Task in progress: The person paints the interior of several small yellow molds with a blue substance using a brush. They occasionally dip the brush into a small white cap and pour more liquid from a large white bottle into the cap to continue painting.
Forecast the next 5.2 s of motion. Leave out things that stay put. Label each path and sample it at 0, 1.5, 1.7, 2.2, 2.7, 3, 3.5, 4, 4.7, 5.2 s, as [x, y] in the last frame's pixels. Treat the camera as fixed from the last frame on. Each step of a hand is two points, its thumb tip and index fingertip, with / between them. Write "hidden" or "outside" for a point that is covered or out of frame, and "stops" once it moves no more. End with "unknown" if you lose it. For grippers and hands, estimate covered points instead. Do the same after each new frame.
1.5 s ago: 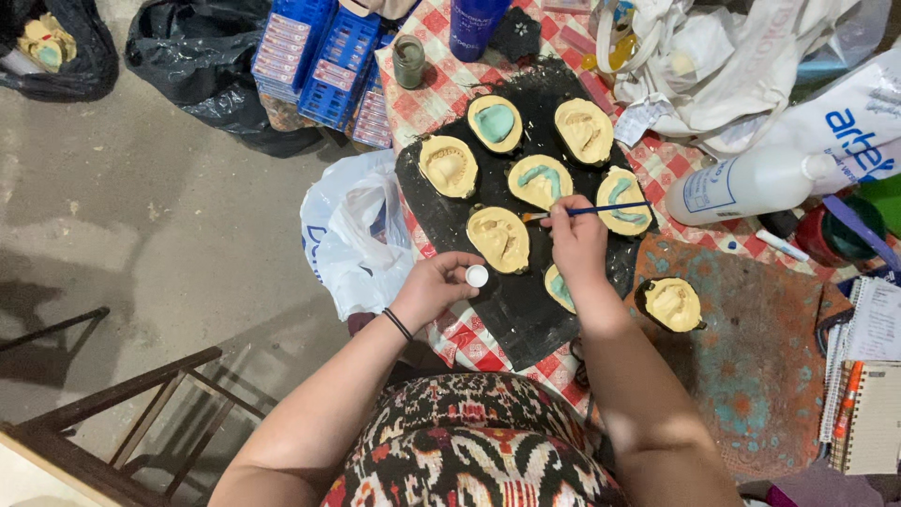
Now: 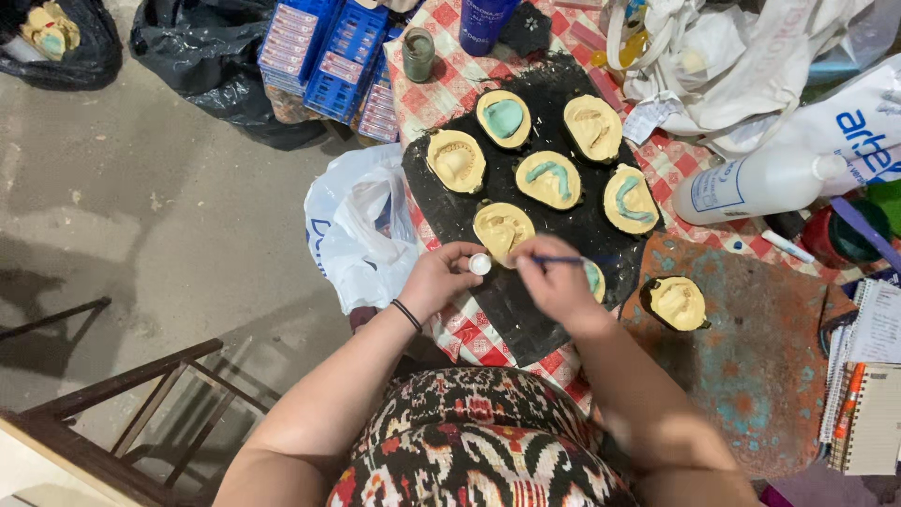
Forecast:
blue-handled paintbrush: [542, 259] [538, 202] [555, 198] [601, 195] [589, 208] [569, 220] [557, 224] [558, 224] [549, 230] [547, 230]
small white cap: [480, 263] [477, 271] [480, 272] [493, 282] stops
left hand: [481, 281]/[484, 250] [480, 288]/[482, 259] [481, 290]/[484, 261] [491, 297]/[495, 271] [484, 303]/[491, 270] [481, 273]/[467, 234] [476, 278]/[463, 236] [478, 269]/[462, 231] [508, 256]/[491, 224] [505, 256]/[490, 223]
right hand: [516, 259]/[509, 258] [508, 209]/[503, 206] [521, 207]/[514, 206] [591, 205]/[594, 156] [569, 206]/[582, 203] [549, 213]/[560, 214] [536, 220]/[546, 219] [536, 220]/[546, 220] [532, 225]/[538, 225] [531, 226]/[539, 226]

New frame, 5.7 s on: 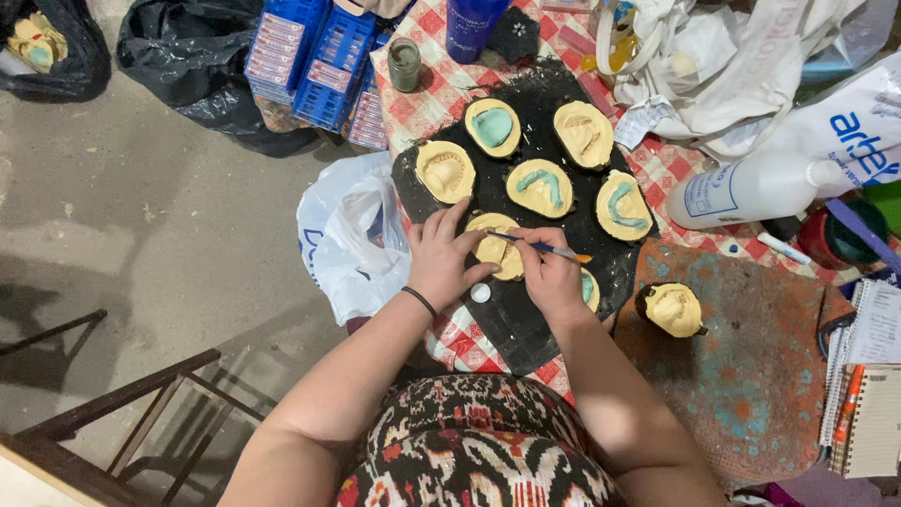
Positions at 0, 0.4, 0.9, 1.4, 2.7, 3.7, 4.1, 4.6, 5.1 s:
blue-handled paintbrush: [538, 245] [536, 246] [537, 244] [538, 246] [536, 245] [530, 247] [520, 250] [596, 229] [593, 243]
left hand: [499, 269]/[481, 235] [498, 268]/[479, 236] [502, 266]/[480, 236] [496, 260]/[476, 232] [499, 264]/[481, 235] [500, 262]/[478, 235] [498, 263]/[475, 230] [476, 274]/[473, 237] [456, 271]/[454, 236]
right hand: [518, 240]/[527, 240] [516, 239]/[525, 239] [518, 238]/[527, 237] [519, 239]/[528, 239] [516, 238]/[526, 238] [509, 240]/[516, 240] [501, 243]/[505, 244] [581, 230]/[609, 206] [592, 241]/[607, 212]

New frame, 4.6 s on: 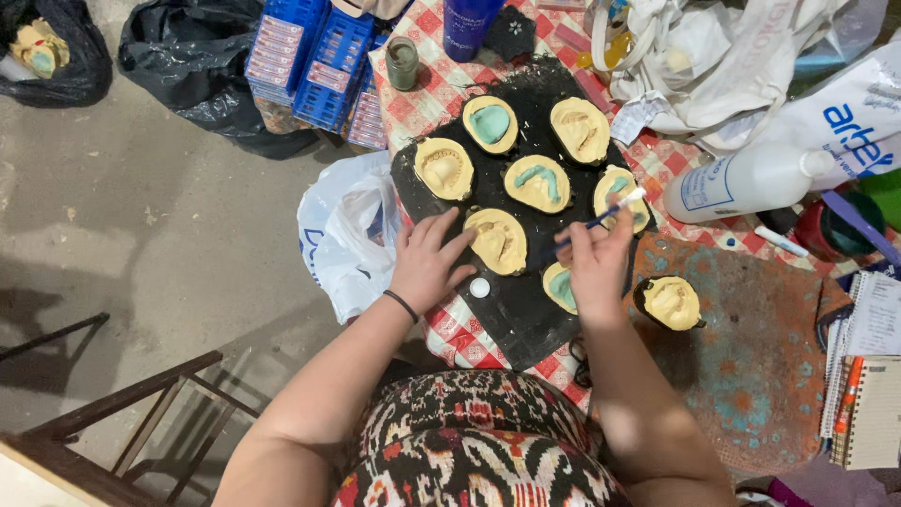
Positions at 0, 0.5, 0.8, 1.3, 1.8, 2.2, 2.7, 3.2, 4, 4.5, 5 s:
blue-handled paintbrush: [593, 223] [590, 237] [583, 234] [509, 226] [496, 215] [504, 218] [514, 205] [552, 272] [516, 325] [575, 334] [535, 369]
yellow dental mold: [496, 241] [496, 241] [496, 241] [493, 239] [492, 240] [493, 243] [496, 237] [395, 238] [408, 232] [414, 259] [442, 288]
left hand: [474, 270]/[471, 233] [455, 267]/[452, 233] [448, 256]/[442, 235] [439, 241]/[415, 211] [449, 260]/[423, 214] [471, 250]/[448, 219] [494, 270]/[481, 199] [409, 278]/[390, 215] [405, 275]/[386, 195] [401, 311]/[398, 206] [428, 346]/[429, 229]
right hand: [578, 224]/[605, 200] [589, 235]/[603, 206] [582, 231]/[577, 219] [472, 268]/[501, 231] [469, 261]/[492, 219] [471, 267]/[497, 217] [469, 272]/[505, 211] [542, 261]/[522, 250] [497, 309]/[493, 299] [542, 318]/[544, 310] [482, 325]/[467, 316]

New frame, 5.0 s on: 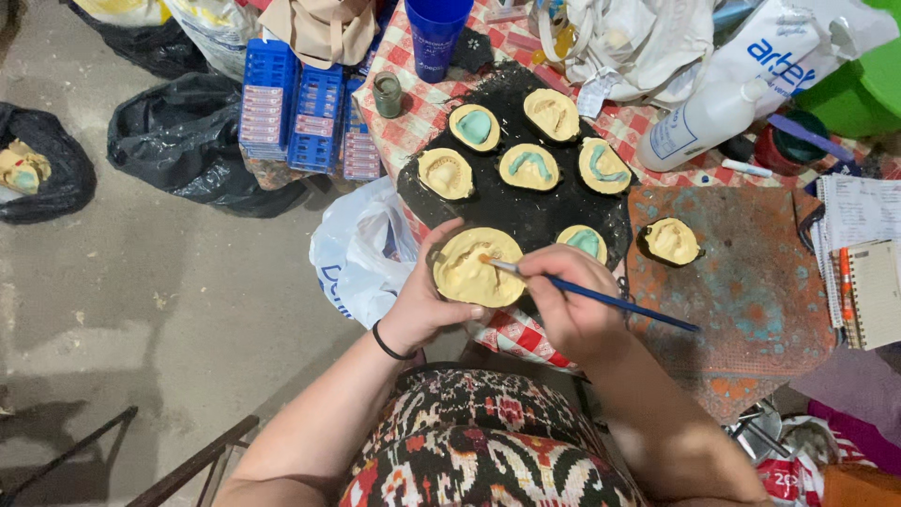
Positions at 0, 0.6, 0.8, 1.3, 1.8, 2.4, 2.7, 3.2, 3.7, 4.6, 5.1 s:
blue-handled paintbrush: [588, 293] [577, 253] [595, 246] [596, 242] [597, 248] [572, 267] [573, 261] [563, 271] [547, 289] [601, 292] [617, 311]
yellow dental mold: [480, 268] [492, 264] [495, 261] [502, 263] [502, 260] [502, 262] [503, 264] [448, 241] [458, 238] [475, 248] [480, 245]
left hand: [482, 318]/[455, 221] [496, 310]/[471, 220] [494, 307]/[472, 220] [498, 305]/[479, 226] [498, 298]/[475, 219] [499, 300]/[476, 219] [500, 305]/[478, 221] [463, 281]/[435, 218] [453, 283]/[426, 214] [467, 285]/[440, 215] [475, 313]/[440, 212]
right hand: [535, 271]/[520, 268] [523, 245]/[520, 247] [540, 228]/[532, 230] [542, 228]/[535, 227] [540, 228]/[535, 228] [525, 246]/[528, 255] [536, 245]/[532, 255] [539, 278]/[535, 272] [528, 284]/[522, 278] [573, 285]/[563, 282] [597, 303]/[579, 289]

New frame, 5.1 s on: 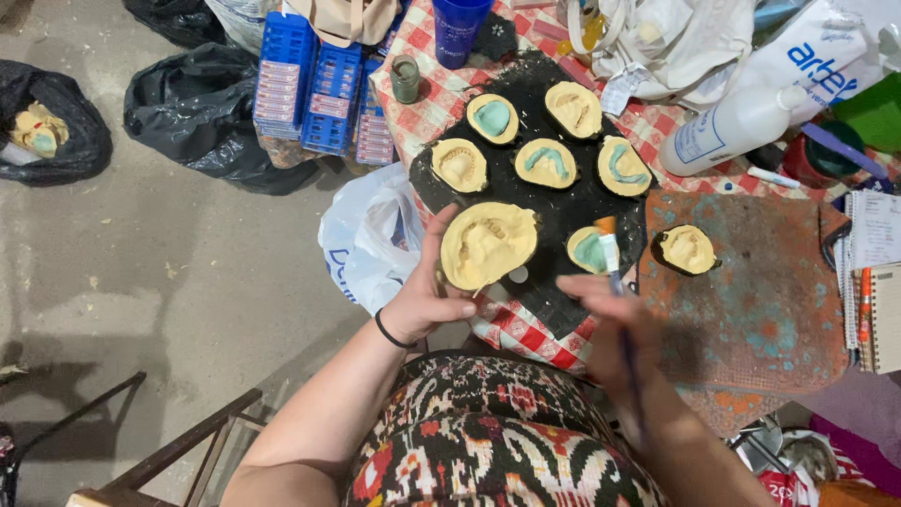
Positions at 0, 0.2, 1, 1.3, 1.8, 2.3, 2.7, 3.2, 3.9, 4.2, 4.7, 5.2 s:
blue-handled paintbrush: [624, 327] [546, 324] [548, 326] [553, 329] [557, 323] [612, 274] [601, 259] [600, 261] [596, 264] [598, 289] [592, 292] [595, 269]
yellow dental mold: [489, 246] [493, 248] [489, 244] [483, 235] [478, 231] [488, 248] [493, 262] [495, 263] [494, 261] [499, 264] stops
left hand: [478, 315]/[450, 209] [477, 312]/[456, 207] [446, 264]/[459, 205] [437, 252]/[452, 204] [435, 247]/[443, 201] [447, 259]/[465, 207] [450, 271]/[471, 217] [451, 270]/[475, 216] [451, 262]/[473, 217] [453, 259]/[478, 221] [460, 257]/[482, 225] [461, 256]/[482, 227]
right hand: [604, 317]/[586, 301] [518, 338]/[519, 314] [520, 316]/[506, 308] [524, 327]/[517, 324] [530, 333]/[521, 311] [576, 262]/[566, 257] [560, 246]/[552, 255] [549, 244]/[544, 257] [557, 243]/[557, 256] [547, 261]/[552, 264] [546, 272]/[546, 265] [546, 251]/[548, 253]

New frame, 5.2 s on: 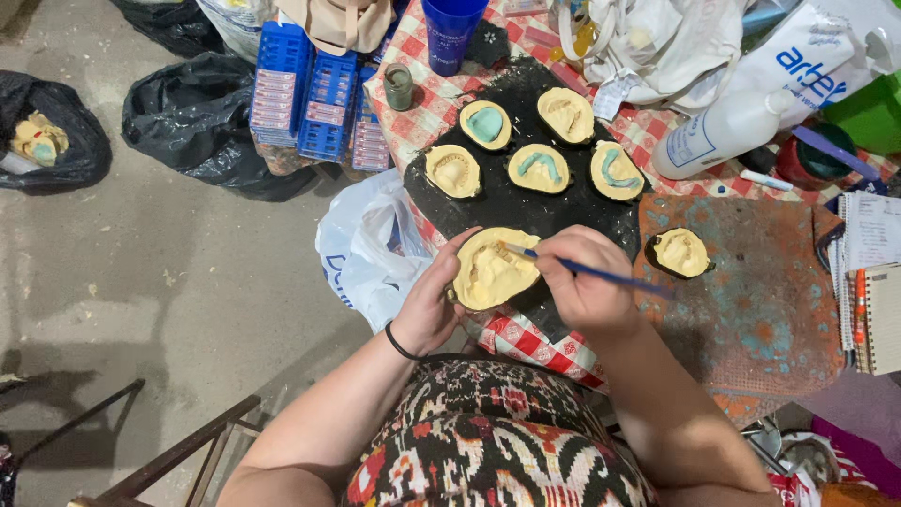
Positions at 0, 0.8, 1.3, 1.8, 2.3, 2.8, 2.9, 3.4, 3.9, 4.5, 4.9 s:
blue-handled paintbrush: [586, 269] [676, 197] [633, 249] [621, 246] [627, 265] [586, 300] [575, 297] [516, 334] [581, 269] [566, 290] [611, 286]
yellow dental mold: [496, 268] [493, 268] [500, 271] [501, 272] [468, 255] [463, 246] [467, 241] [454, 226] [450, 233] [467, 239] [475, 237]
left hand: [454, 258]/[476, 229] [447, 256]/[473, 228] [456, 257]/[482, 227] [456, 258]/[483, 230] [424, 242]/[455, 230] [423, 245]/[450, 234] [425, 241]/[447, 223] [418, 244]/[421, 203] [412, 247]/[429, 206] [430, 253]/[444, 208] [437, 257]/[446, 214]
right hand: [537, 252]/[539, 254] [641, 236]/[661, 183] [581, 244]/[596, 241] [565, 237]/[573, 245] [605, 245]/[596, 238] [567, 277]/[554, 271] [543, 282]/[544, 272] [492, 323]/[492, 319] [558, 260]/[548, 248] [541, 281]/[536, 280] [583, 273]/[574, 274]

